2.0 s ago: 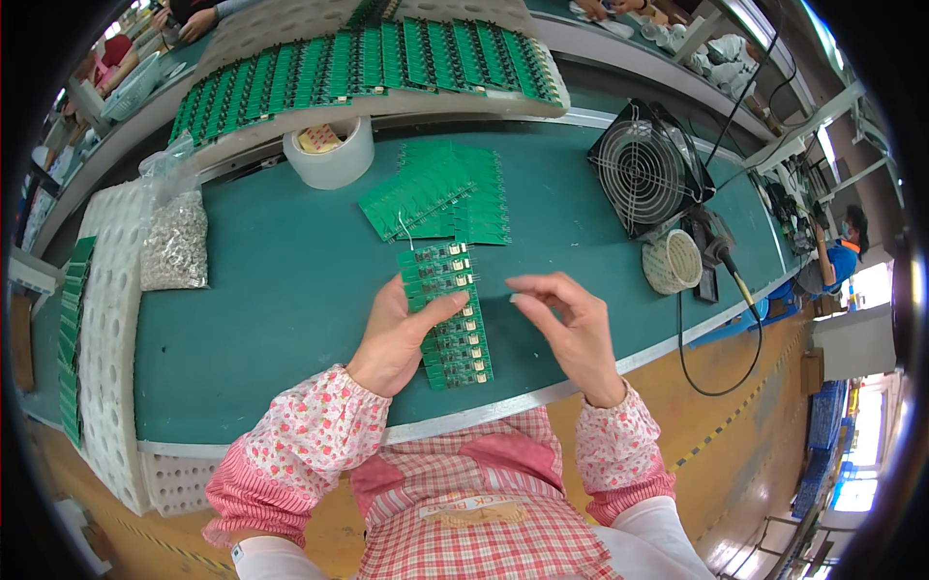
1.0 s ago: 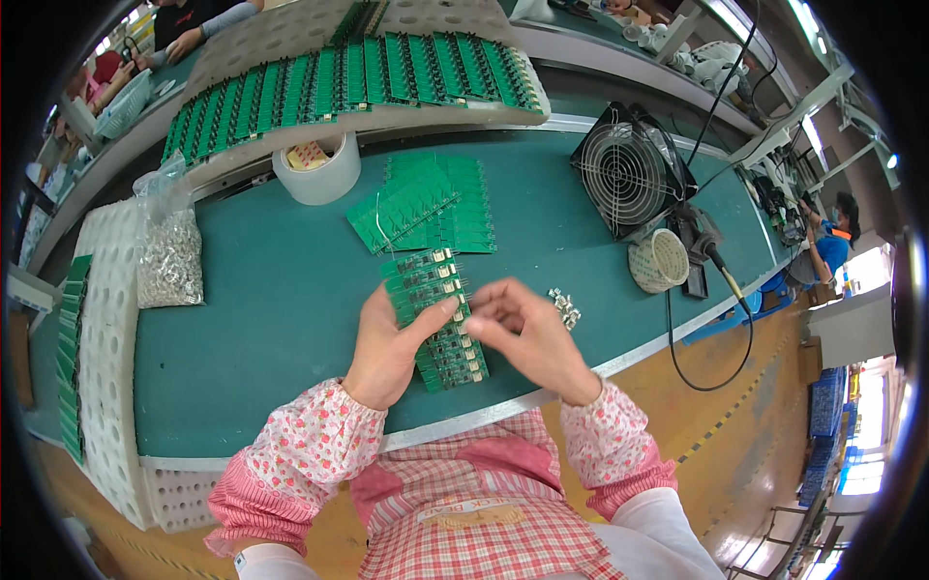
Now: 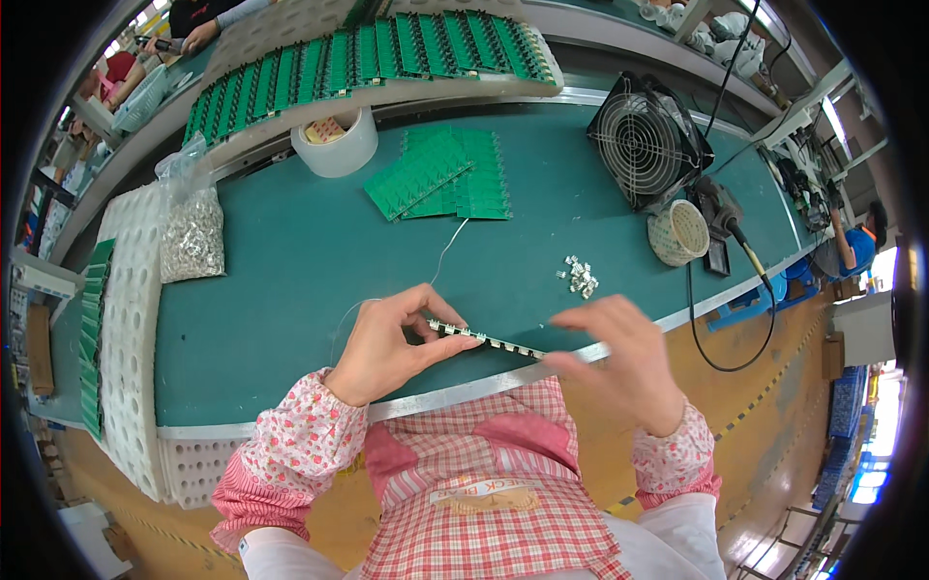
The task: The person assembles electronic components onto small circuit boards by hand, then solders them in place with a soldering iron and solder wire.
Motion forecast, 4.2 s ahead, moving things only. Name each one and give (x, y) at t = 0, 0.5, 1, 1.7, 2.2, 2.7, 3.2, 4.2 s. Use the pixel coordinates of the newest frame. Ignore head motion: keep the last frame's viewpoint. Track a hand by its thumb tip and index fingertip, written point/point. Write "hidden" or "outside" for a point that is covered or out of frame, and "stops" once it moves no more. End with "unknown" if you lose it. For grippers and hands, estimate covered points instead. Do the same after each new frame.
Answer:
green circuit board panel with white connectors: (488, 341) (498, 356) stops
soldering iron: (742, 239) (742, 239) (711, 338) (616, 381) (581, 372) (567, 364) (597, 377) (601, 387)
thin solder wire: (443, 258) (457, 305) (466, 327) (467, 326) (469, 335) stops
left hand: (465, 344)/(449, 324) (460, 366)/(453, 339) (454, 376)/(453, 345) stops
right hand: (561, 348)/(567, 324) (770, 259)/(759, 248) (705, 330)/(718, 322) (627, 435)/(640, 376) (587, 368)/(599, 359) (582, 353)/(588, 353) (618, 378)/(622, 366) (636, 426)/(646, 379)

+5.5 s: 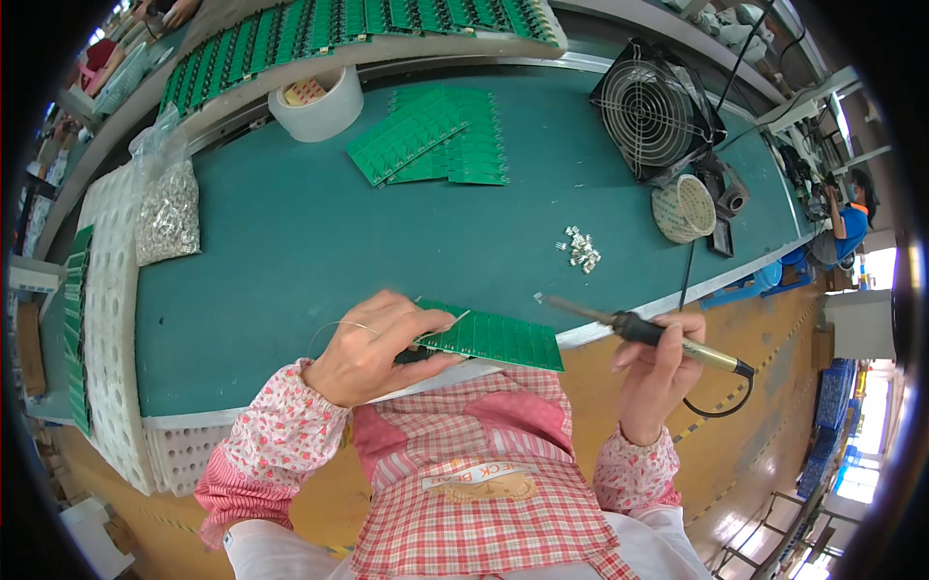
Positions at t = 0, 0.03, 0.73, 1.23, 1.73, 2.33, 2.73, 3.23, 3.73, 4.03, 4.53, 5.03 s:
green circuit board panel with white connectors: (488, 335) (492, 335) (481, 293) (467, 292) (453, 271) (453, 266) (451, 255) (432, 264) (440, 244) (441, 254) (437, 254) (444, 264)
soldering iron: (649, 333) (669, 333) (746, 221) stops
thin solder wire: (456, 319) (459, 315) (392, 210) (361, 201) (373, 171) (431, 180) (423, 179) (389, 173) (396, 154) (402, 164) (408, 167) (424, 171)
left hand: (446, 356)/(448, 321) (448, 355)/(450, 320) (433, 308)/(421, 270) (417, 300)/(407, 266) (429, 246)/(424, 226) (463, 258)/(449, 223) (466, 253)/(446, 207) (456, 258)/(444, 221) (445, 230)/(443, 213) (448, 237)/(446, 221) (471, 259)/(463, 241) (474, 269)/(467, 253)
right hand: (674, 328)/(660, 326) (689, 326)/(674, 323) (750, 215)/(742, 211) (670, 240)/(701, 218) (582, 268)/(595, 254) (568, 258)/(582, 244) (577, 250)/(583, 233) (584, 247)/(586, 230) (532, 264)/(531, 251) (514, 235)/(508, 236) (488, 238)/(483, 244) (488, 249)/(491, 254)

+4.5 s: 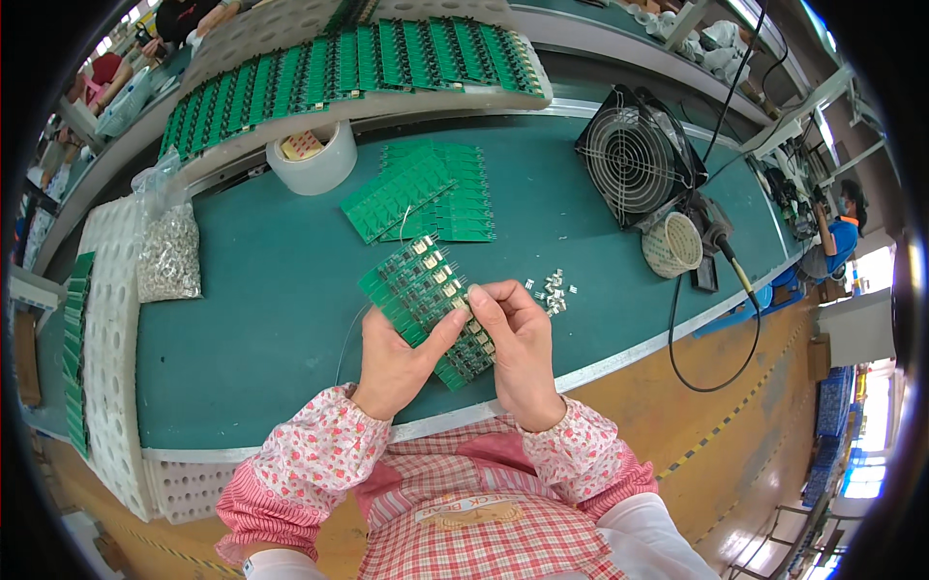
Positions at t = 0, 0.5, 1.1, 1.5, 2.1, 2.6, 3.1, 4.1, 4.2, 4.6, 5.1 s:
thin solder wire: (402, 226) (417, 230) (413, 218) (419, 215) (352, 351) stops
left hand: (461, 315)/(454, 297) (465, 324)/(458, 309) (454, 310)/(440, 269) (458, 316)/(445, 281) (466, 317)/(454, 287) (467, 317)/(456, 287) (468, 314)/(457, 287) (466, 309)/(453, 285) (465, 307)/(452, 283) stops
right hand: (477, 295)/(473, 300) (478, 305)/(480, 309) (577, 299)/(583, 284) (578, 295)/(577, 288) (570, 295)/(570, 290) (514, 300)/(511, 295) (515, 302)/(508, 290) (485, 295)/(478, 302) (482, 292)/(475, 300) (479, 283)/(474, 293) (484, 289)/(484, 292)

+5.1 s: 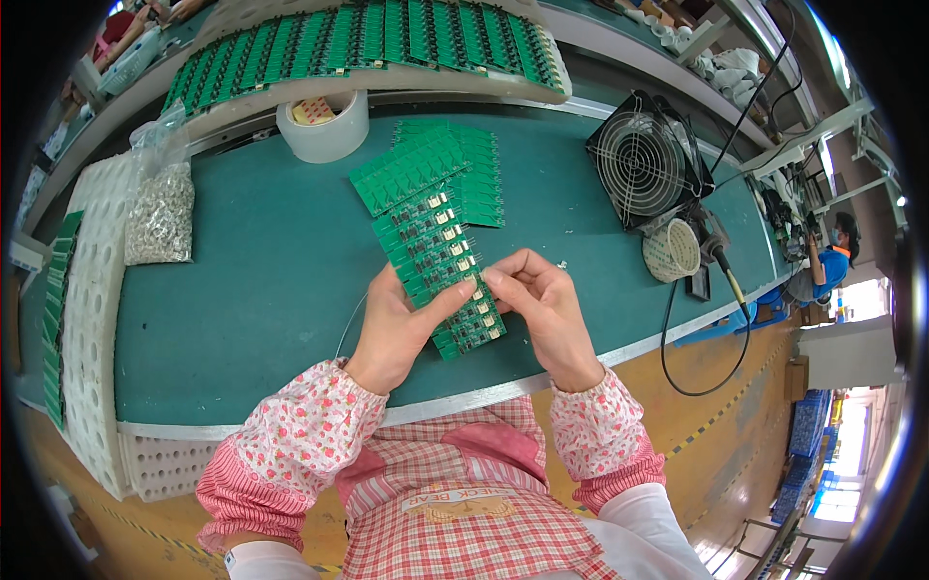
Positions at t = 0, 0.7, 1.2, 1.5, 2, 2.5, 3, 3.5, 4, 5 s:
green circuit board panel with white connectors: (440, 275) (441, 276) (438, 279) (438, 274) (477, 337) stops
soldering iron: (727, 270) (727, 270) (727, 270) (727, 270) (727, 270) (727, 270) (728, 269) (745, 333) (745, 306) (732, 270)
thin solder wire: (348, 325) (348, 325) (348, 325) (349, 332) (266, 255) (320, 360) (398, 373) (404, 375) (364, 342) (376, 319)
right hand: (492, 273)/(490, 277) (490, 277)/(488, 280) (481, 278)/(485, 273) (485, 327)/(491, 293) (534, 338)/(524, 316) (622, 325)/(621, 304) (733, 272)/(721, 263) (748, 338)/(752, 335) (743, 299)/(745, 301) (522, 342)/(536, 326)

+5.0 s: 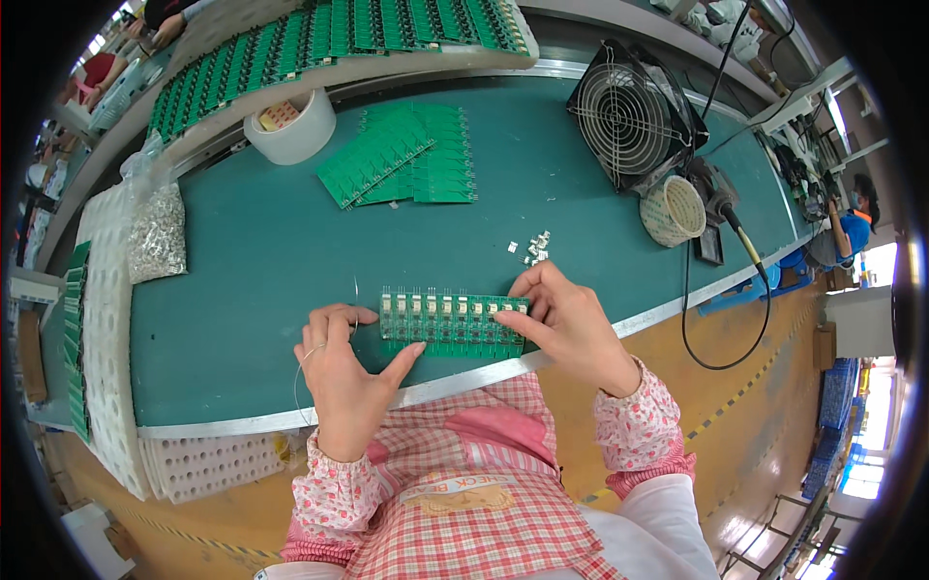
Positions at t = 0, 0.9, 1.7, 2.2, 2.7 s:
green circuit board panel with white connectors: (453, 322) (382, 280) (390, 291) (384, 291) (429, 326)
thin solder wire: (356, 309) (311, 334) (313, 336) (312, 343) (317, 283)
left hand: (402, 350)/(366, 322) (410, 296)/(404, 274) (428, 311)/(423, 294) (431, 313)/(424, 297) (389, 340)/(317, 252)
right hand: (506, 321)/(523, 303) (522, 253)/(522, 241) (452, 294)/(458, 296) (450, 306)/(460, 294) (494, 340)/(497, 326)

